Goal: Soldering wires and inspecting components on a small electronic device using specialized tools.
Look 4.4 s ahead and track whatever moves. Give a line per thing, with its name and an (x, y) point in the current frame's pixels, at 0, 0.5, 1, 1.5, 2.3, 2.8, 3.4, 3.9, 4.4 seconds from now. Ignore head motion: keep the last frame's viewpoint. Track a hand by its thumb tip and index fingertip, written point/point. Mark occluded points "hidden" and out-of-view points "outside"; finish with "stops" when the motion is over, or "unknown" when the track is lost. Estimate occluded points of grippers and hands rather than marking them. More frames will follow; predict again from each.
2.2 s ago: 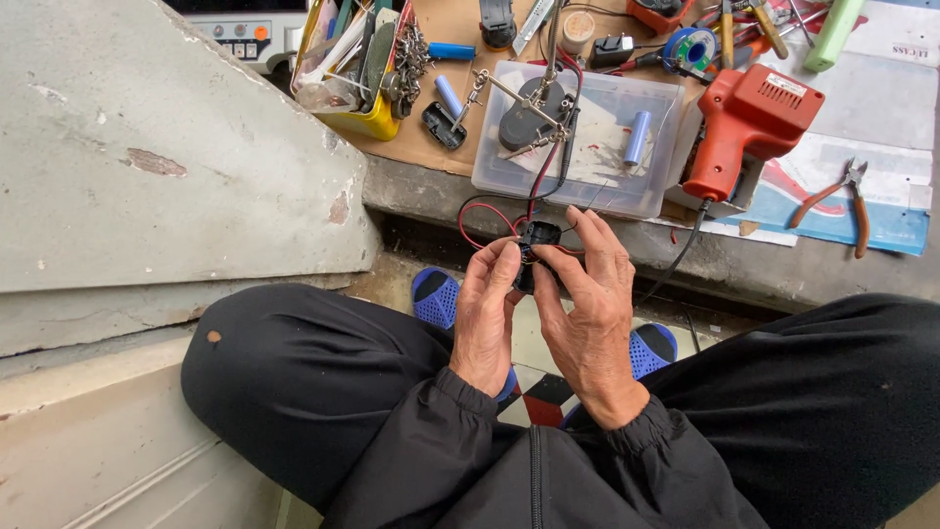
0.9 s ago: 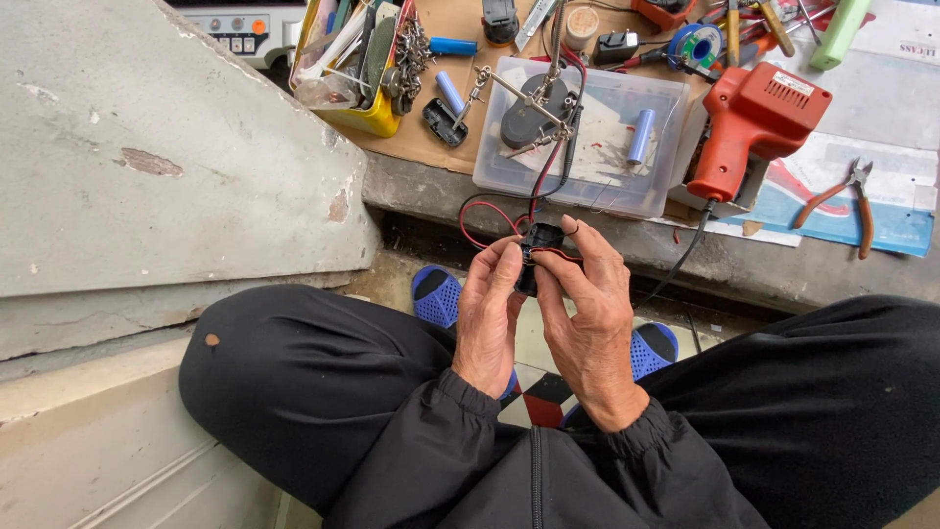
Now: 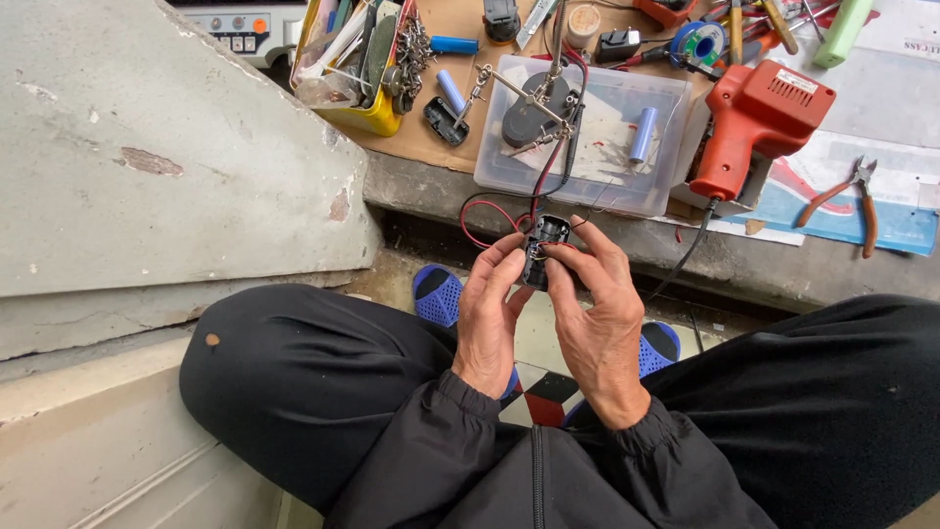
left hand: (520, 254)/(522, 237) (527, 254)/(522, 235) (529, 256)/(520, 233) (530, 256)/(520, 232) (533, 258)/(518, 226) (540, 269)/(515, 228) stops
right hand: (552, 263)/(548, 248) (554, 253)/(544, 240) (545, 264)/(541, 248) (542, 270)/(537, 251) (574, 267)/(568, 247) (558, 250)/(560, 242) (546, 255)/(558, 241) (541, 259)/(552, 243) (545, 270)/(551, 243)

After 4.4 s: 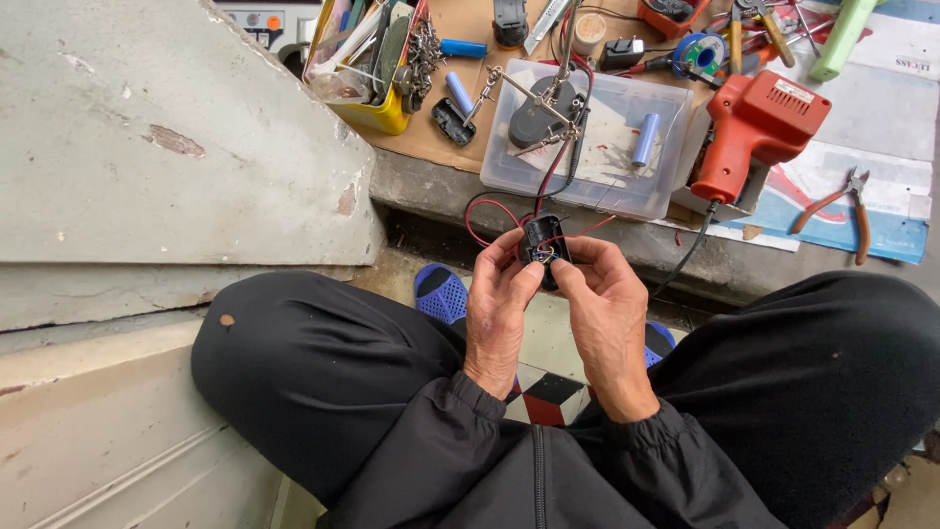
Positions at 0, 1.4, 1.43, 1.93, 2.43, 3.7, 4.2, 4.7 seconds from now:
black plastic device housing with wires: (545, 248) (535, 249) (535, 249) (540, 249) (542, 249) (513, 191) (504, 204) (494, 215)
left hand: (543, 265)/(521, 230) (542, 256)/(524, 237) (543, 256)/(524, 237) (543, 257)/(525, 238) (543, 260)/(525, 235) (509, 186)/(499, 178) unknown
right hand: (553, 263)/(560, 238) (550, 257)/(553, 239) (550, 257)/(554, 240) (554, 252)/(559, 246) (558, 251)/(568, 245) outside outside/(801, 3) outside

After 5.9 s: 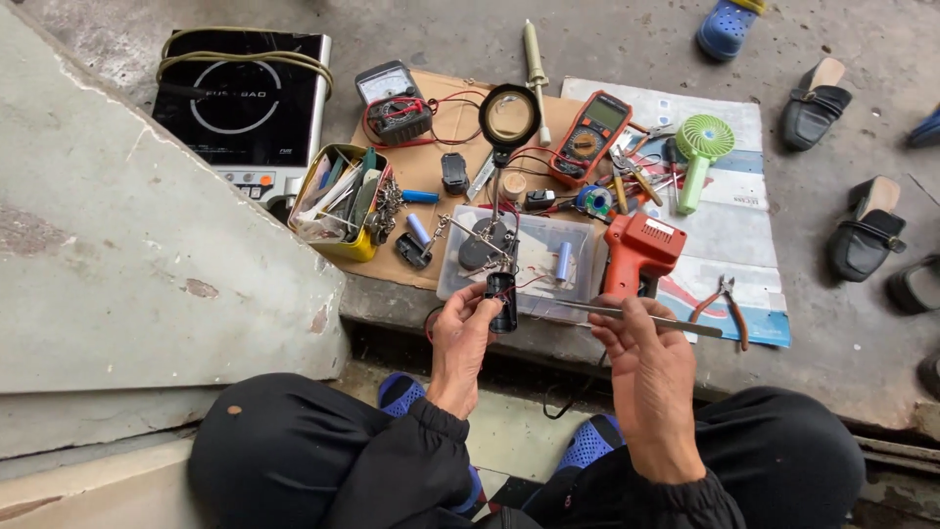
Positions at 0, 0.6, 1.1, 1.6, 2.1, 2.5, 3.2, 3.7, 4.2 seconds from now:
black plastic device housing with wires: (501, 301) (511, 318) (486, 351) stops
long metal tweezers: (634, 316) (629, 343) (576, 369) (562, 374) (557, 375) (557, 377) (529, 406) (535, 393) (533, 384)
left hand: (495, 301)/(492, 286) (507, 317)/(497, 294) (481, 351)/(478, 332) (479, 354)/(475, 335) (475, 357)/(474, 337) (476, 356)/(475, 339) (472, 357)/(473, 338) (475, 358)/(476, 337) (481, 356)/(477, 331)
right hand: (632, 300)/(628, 305) (594, 337)/(597, 327) (532, 373)/(535, 354) (518, 376)/(520, 364) (515, 377)/(518, 365) (516, 376)/(519, 367) (504, 387)/(499, 383) (506, 380)/(501, 371) (506, 367)/(496, 360)

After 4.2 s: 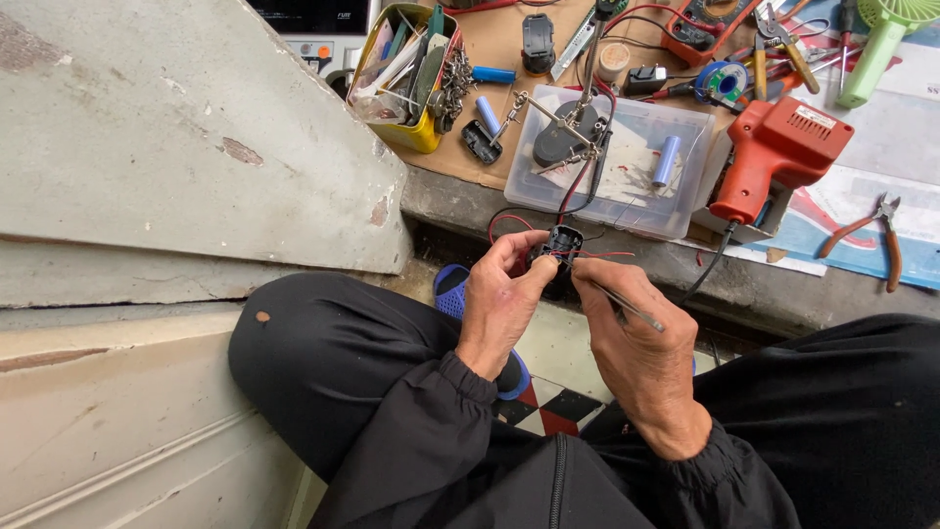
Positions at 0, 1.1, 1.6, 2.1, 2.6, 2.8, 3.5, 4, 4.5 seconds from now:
long metal tweezers: (615, 298) (640, 311) (652, 303) (668, 295) (671, 294) (673, 295) stops
right hand: (583, 278)/(572, 267) (594, 291)/(597, 277) (603, 282)/(604, 272) (609, 281)/(623, 270) (609, 278)/(621, 270) (610, 279)/(624, 272) (625, 276)/(641, 266) (614, 277)/(628, 268) (618, 276)/(632, 267)

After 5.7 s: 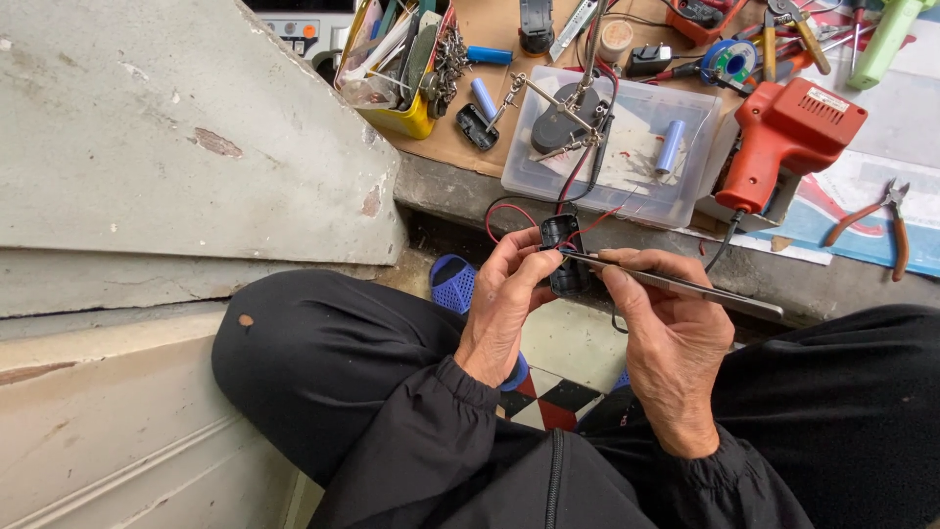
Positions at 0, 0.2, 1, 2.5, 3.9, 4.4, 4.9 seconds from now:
long metal tweezers: (673, 282) (677, 287) (651, 312) (663, 286) (657, 292) (640, 304) (655, 292)
left hand: (553, 254)/(556, 236) (554, 252)/(553, 237) (553, 254)/(547, 240) (530, 253)/(526, 239) (539, 266)/(528, 245) (544, 268)/(524, 245) (550, 273)/(532, 246)
right hand: (610, 273)/(626, 262) (611, 276)/(631, 264) (596, 285)/(606, 284) (607, 274)/(623, 263) (601, 276)/(615, 268) (590, 283)/(597, 277) (600, 276)/(612, 269)

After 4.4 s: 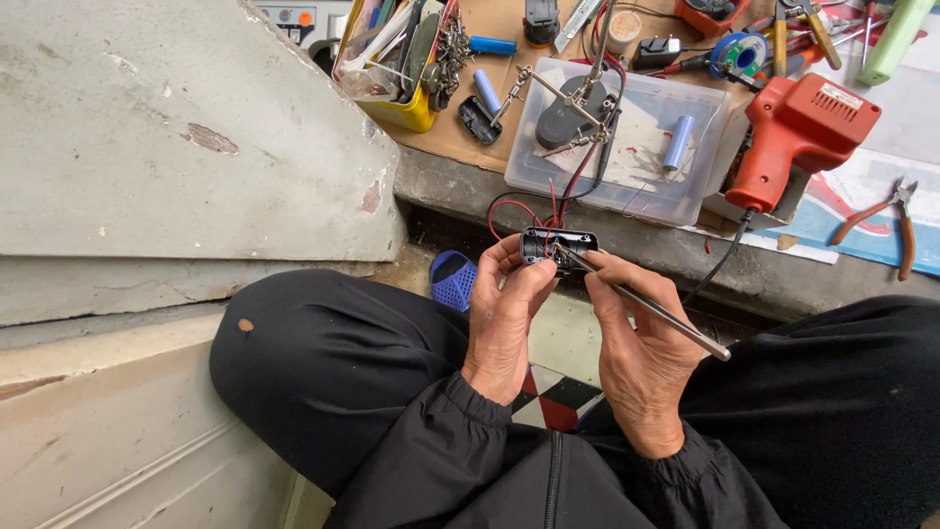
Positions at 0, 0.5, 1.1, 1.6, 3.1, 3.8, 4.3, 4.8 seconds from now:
long metal tweezers: (645, 303) (660, 290) (638, 300) (641, 302) (662, 291) (654, 295) (648, 308) (643, 314)
right hand: (593, 280)/(601, 275) (604, 273)/(616, 266) (588, 288)/(598, 274) (588, 284)/(598, 275) (611, 271)/(617, 267) (597, 275)/(608, 267) (589, 282)/(596, 273) (585, 297)/(591, 285)

